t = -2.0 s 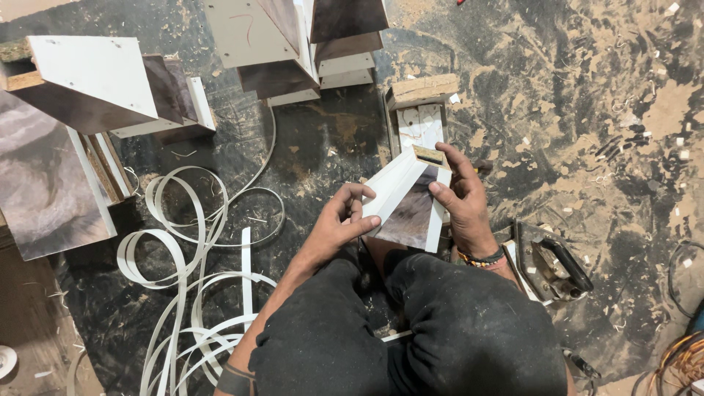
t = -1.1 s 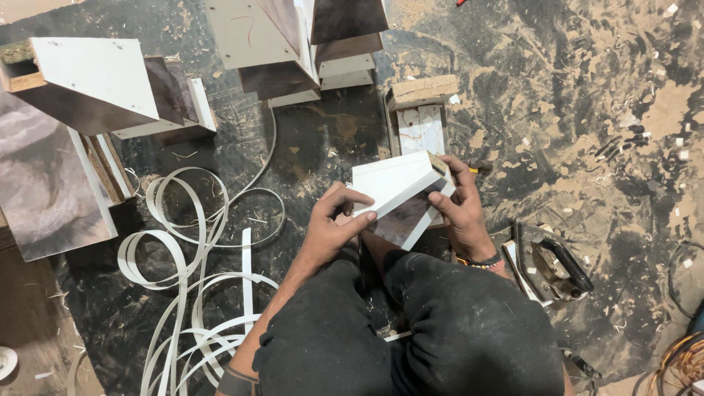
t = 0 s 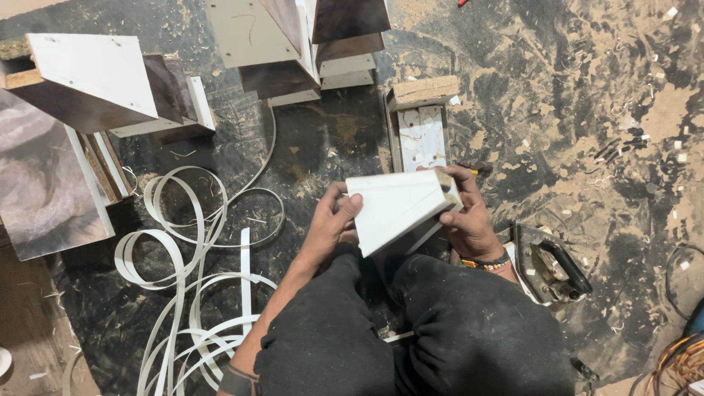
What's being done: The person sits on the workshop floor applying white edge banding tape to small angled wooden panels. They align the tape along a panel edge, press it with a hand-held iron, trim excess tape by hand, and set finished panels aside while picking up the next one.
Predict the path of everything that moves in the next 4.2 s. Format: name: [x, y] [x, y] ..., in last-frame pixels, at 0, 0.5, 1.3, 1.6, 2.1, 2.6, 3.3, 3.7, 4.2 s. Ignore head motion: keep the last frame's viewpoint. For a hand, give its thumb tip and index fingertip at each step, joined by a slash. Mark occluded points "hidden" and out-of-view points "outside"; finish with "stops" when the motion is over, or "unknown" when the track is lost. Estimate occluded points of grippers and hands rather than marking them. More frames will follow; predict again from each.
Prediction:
tapered wooden box with white edging: [400, 209] [395, 203] [537, 111] [531, 108] stops
tapered wooden box with dark marbled face: [351, 19] [351, 19] [351, 19] [351, 19] [351, 19] [351, 19] [351, 19] outside outside
long white edge banding tape: [191, 270] [191, 270] [191, 270] [191, 270] [191, 270] [191, 270] [190, 247] [195, 253] [197, 274]
left hand: [356, 197]/[358, 193] [340, 188]/[356, 183] [369, 216]/[372, 205] [375, 213]/[379, 205] [324, 199]/[321, 187] [283, 199]/[276, 191] [313, 193]/[309, 188] [345, 212]/[345, 198] [354, 226]/[351, 211]
right hand: [442, 217]/[446, 166] [438, 218]/[444, 169] [537, 115]/[580, 102] [530, 109]/[576, 93] [462, 163]/[472, 152] [409, 195]/[411, 184] [402, 152]/[403, 141] outside [416, 9]/outside

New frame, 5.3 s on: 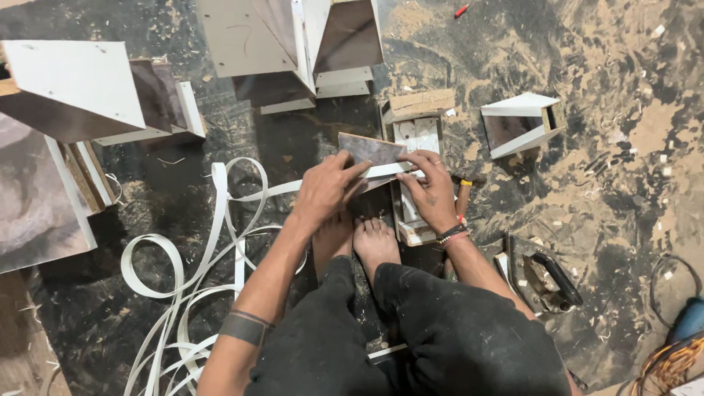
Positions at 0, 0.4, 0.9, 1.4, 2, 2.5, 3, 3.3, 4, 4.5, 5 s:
tapered wooden box with dark marbled face: [372, 161] [374, 170] [373, 174] [379, 172] [370, 170] [370, 170] [374, 172] stops
long white edge banding tape: [207, 262] [216, 256] [222, 253] [221, 254] [248, 253] [182, 282] [180, 277] [186, 270] [175, 287] [163, 293] [162, 289]
clothes iron with black handle: [543, 277] [543, 277] [543, 277] [543, 277] [543, 277] [543, 277] [543, 277] [543, 277] [539, 278] [533, 259] [434, 176]
left hand: [363, 180]/[368, 164] [363, 161]/[368, 142] [359, 155]/[362, 142] [357, 158]/[373, 144] [285, 177]/[295, 144] [347, 217]/[339, 201] [360, 155]/[366, 143] [360, 156]/[367, 145] [360, 153]/[369, 145] stops
right hand: [399, 177]/[400, 158] [402, 163]/[405, 151] [401, 155]/[400, 145] [401, 156]/[401, 144] [404, 156]/[404, 144] [404, 155]/[405, 144] [404, 154]/[407, 143] [404, 157]/[406, 147] [545, 263]/[552, 256] [539, 244]/[551, 246] [434, 162]/[451, 158]

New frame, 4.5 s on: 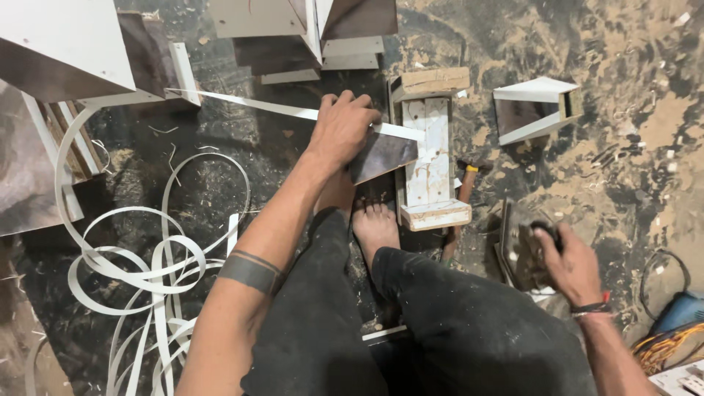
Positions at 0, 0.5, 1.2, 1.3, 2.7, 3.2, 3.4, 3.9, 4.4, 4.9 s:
tapered wooden box with dark marbled face: [384, 153] [381, 155] [364, 155] [363, 156] [360, 158] [360, 158] [360, 158] [361, 156] [369, 148] [385, 151]
long white edge banding tape: [154, 270] [154, 268] [148, 276] [148, 277] [146, 288] [148, 287] [152, 286] [156, 275] stops
clothes iron with black handle: [532, 249] [444, 159] [388, 139] [382, 138] [374, 141] [375, 142] [376, 142] [381, 140] [418, 146] [532, 236]
left hand: [364, 126]/[375, 124] [365, 127]/[379, 122] [342, 124]/[344, 113] [341, 124]/[343, 113] [339, 111]/[340, 107] [317, 120]/[319, 110] [280, 144]/[276, 131] [335, 117]/[340, 104] [347, 120]/[348, 110] [369, 131]/[375, 122]
right hand: [538, 234]/[549, 236] [443, 145]/[459, 142] [391, 133]/[415, 123] [386, 132]/[411, 122] [384, 133]/[410, 120] [384, 133]/[410, 121] [385, 133]/[410, 122] [386, 132]/[412, 119] [424, 140]/[448, 130] [539, 225]/[544, 225]

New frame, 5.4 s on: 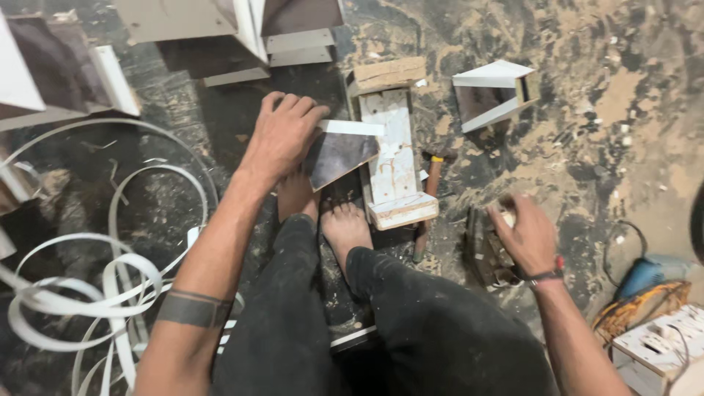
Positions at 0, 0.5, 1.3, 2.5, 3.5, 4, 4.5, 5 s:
tapered wooden box with dark marbled face: [344, 151] [335, 152] [327, 159] [351, 155] [342, 155] [338, 156] [341, 151] [341, 151]
left hand: [316, 129]/[325, 112] [315, 132]/[317, 117] [308, 124]/[306, 114] [327, 137]/[329, 115] [323, 126]/[316, 106] [310, 124]/[314, 120] [228, 177]/[229, 157] [201, 185]/[181, 171]
right hand: [490, 208]/[504, 203] [360, 136]/[363, 122] [297, 98]/[315, 104] [390, 126]/[388, 135] [368, 111]/[379, 122] [348, 103]/[357, 119] [413, 133]/[415, 132] [411, 152]/[408, 147]

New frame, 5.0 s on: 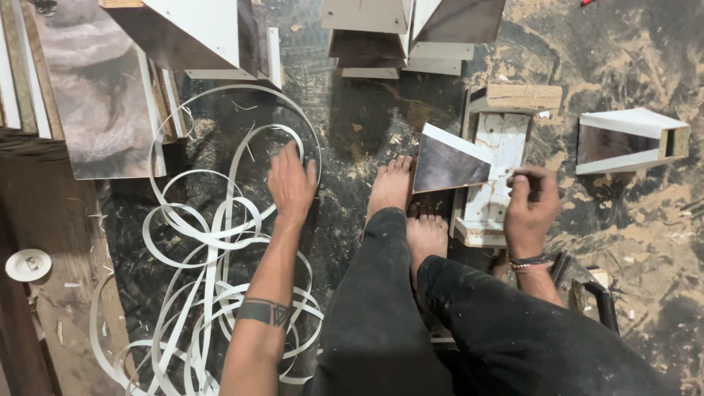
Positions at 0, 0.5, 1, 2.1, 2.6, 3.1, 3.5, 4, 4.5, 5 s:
tapered wooden box with dark marbled face: [449, 161] [449, 161] [449, 161] [453, 159] [454, 159] [455, 157] [453, 157] [441, 154] [433, 150] [433, 150]
long white edge banding tape: [211, 240] [228, 225] [215, 234] [240, 217] [234, 225] [224, 231] [223, 229] [216, 232] [211, 239] [210, 240]
clothes iron with black handle: [585, 295] [585, 295] [585, 295] [585, 295] [585, 295] [587, 295] [577, 222] [498, 185] [448, 186] [419, 193]
left hand: [309, 162]/[297, 146] [303, 175]/[326, 152] [310, 191]/[322, 184] [429, 197]/[440, 185] [434, 198]/[437, 189] [438, 193]/[434, 188] [439, 194]/[435, 188] [438, 192]/[436, 188] [408, 196]/[403, 185] [408, 192]/[403, 189]
right hand: [522, 179]/[520, 174] [517, 195]/[508, 190] [506, 199]/[499, 195] [495, 181]/[496, 181] [614, 265]/[622, 265] [612, 291]/[617, 289] [585, 233]/[608, 228] [507, 204]/[540, 192] [456, 203]/[490, 190] [435, 186]/[468, 178]

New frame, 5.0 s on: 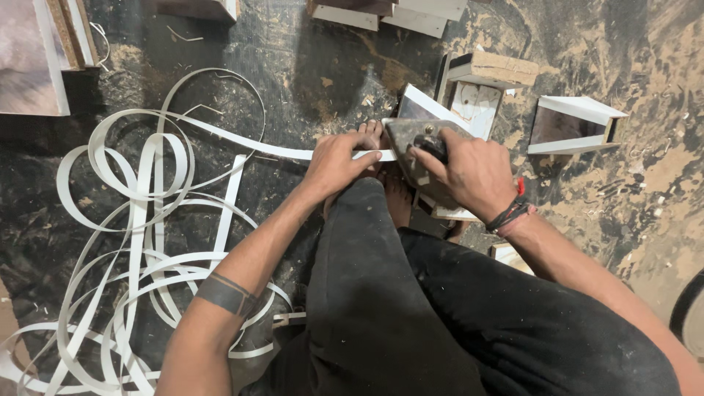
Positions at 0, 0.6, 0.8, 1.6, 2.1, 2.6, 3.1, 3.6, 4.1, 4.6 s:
tapered wooden box with dark marbled face: [422, 107] [422, 107] [422, 107] [422, 107] [422, 107] [422, 107] [432, 111] [423, 127] [457, 125] [468, 129]
clothes iron with black handle: [427, 157] [424, 168] [423, 169] [425, 170] [425, 168] [426, 169] [429, 167] [480, 153] [528, 219] [523, 266]
left hand: [379, 158]/[373, 155] [381, 158]/[374, 156] [384, 157]/[375, 154] [368, 159]/[367, 156] [379, 169]/[379, 160] [347, 163]/[349, 148] [385, 159]/[385, 155] [385, 158]/[380, 153] [398, 162]/[400, 143] [394, 163]/[398, 149]
right hand: [415, 153]/[447, 147] [416, 141]/[437, 138] [417, 141]/[435, 137] [417, 143]/[433, 139] [415, 144]/[435, 141] [415, 145]/[435, 141] [416, 145]/[441, 140] [471, 145]/[498, 137] [533, 217]/[538, 213] [515, 212]/[530, 201]

